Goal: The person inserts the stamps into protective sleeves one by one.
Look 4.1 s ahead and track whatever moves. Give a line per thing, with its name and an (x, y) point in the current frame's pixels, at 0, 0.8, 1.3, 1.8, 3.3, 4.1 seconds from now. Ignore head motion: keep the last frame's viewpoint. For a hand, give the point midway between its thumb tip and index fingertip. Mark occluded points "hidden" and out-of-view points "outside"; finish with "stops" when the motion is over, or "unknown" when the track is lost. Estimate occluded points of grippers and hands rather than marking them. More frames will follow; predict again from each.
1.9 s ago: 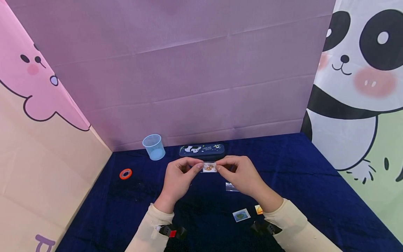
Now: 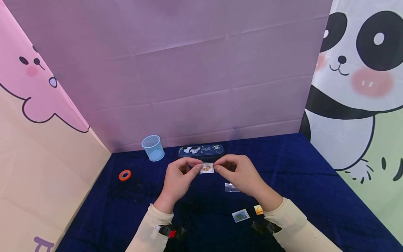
sleeved white stamp with orange picture: (207, 168) (200, 169) (200, 171) (203, 175) (204, 180) (204, 181)
left hand: (209, 162) (204, 163) (203, 166) (206, 169) (206, 176) (207, 174)
right hand: (222, 166) (235, 178) (245, 193) (248, 203) (249, 209) (253, 207)

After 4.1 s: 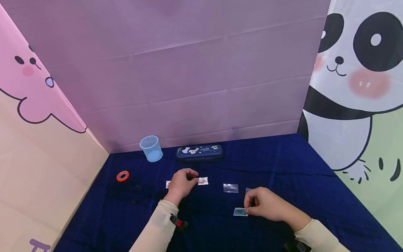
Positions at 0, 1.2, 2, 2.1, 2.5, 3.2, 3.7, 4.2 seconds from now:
blue and green stamp: (241, 211) (260, 176) (265, 172) (265, 172) (264, 173) (263, 172) (261, 169) (253, 162)
left hand: (206, 175) (228, 177) (236, 181) (237, 181) (237, 185) (231, 179) (228, 174) (221, 167)
right hand: (251, 207) (269, 172) (274, 168) (274, 168) (274, 169) (273, 168) (270, 165) (261, 158)

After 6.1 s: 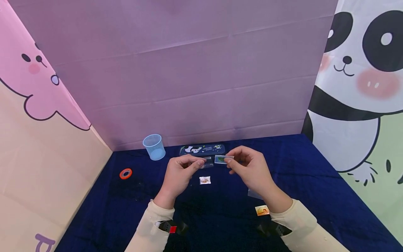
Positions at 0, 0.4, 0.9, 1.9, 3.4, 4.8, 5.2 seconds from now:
blue and green stamp: (222, 160) (221, 160) (221, 162) (219, 165) (216, 163) (214, 164) (213, 165)

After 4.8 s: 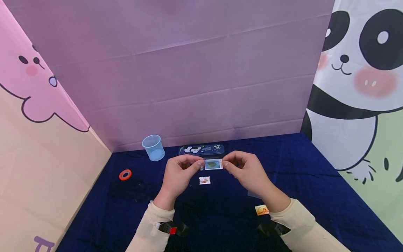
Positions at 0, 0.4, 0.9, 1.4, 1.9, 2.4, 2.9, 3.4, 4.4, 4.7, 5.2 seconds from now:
blue and green stamp: (213, 164) (213, 165) (212, 166) (212, 167) (212, 167) (212, 166) (215, 167) (214, 169) (221, 171) (224, 174) (228, 177)
clear plastic sleeve: (209, 164) (211, 165) (211, 166) (211, 167) (212, 167) (212, 166) (215, 167) (214, 169) (221, 171) (224, 174) (228, 177)
left hand: (210, 159) (211, 161) (212, 161) (212, 161) (213, 161) (214, 161) (217, 162) (218, 164) (223, 167) (225, 169) (229, 171)
right hand: (229, 161) (228, 163) (228, 164) (227, 165) (228, 164) (230, 164) (248, 176) (261, 188) (267, 198) (268, 201) (268, 204)

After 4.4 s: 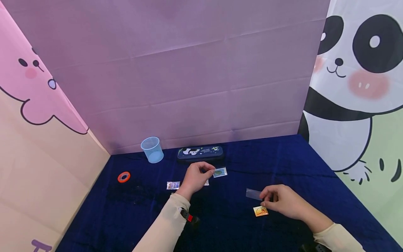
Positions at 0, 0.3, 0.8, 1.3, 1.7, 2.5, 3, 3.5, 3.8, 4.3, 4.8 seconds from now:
blue and green stamp: (220, 172) (222, 175) (227, 177) stops
clear plastic sleeve: (220, 172) (222, 175) (227, 177) stops
yellow-orange stamp: (261, 211) (261, 211) (260, 210) (262, 211) (262, 208) (270, 189) (277, 178) stops
left hand: (222, 169) (224, 171) (228, 172) (229, 173) (229, 174) (240, 176) (250, 181) (259, 189) (260, 192) (259, 189) (256, 186)
right hand: (265, 199) (267, 202) (267, 205) (268, 206) (269, 204) (276, 185) (283, 176) (283, 176) (282, 176) stops

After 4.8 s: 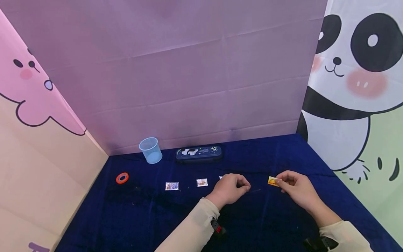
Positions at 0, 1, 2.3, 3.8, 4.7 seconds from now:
yellow-orange stamp: (275, 181) (248, 163) (223, 165) (222, 168) (219, 167)
clear plastic sleeve: (255, 190) (217, 167) (212, 167) stops
left hand: (255, 186) (220, 165) (215, 165) (214, 164) (212, 163)
right hand: (279, 177) (255, 160) (233, 161) stops

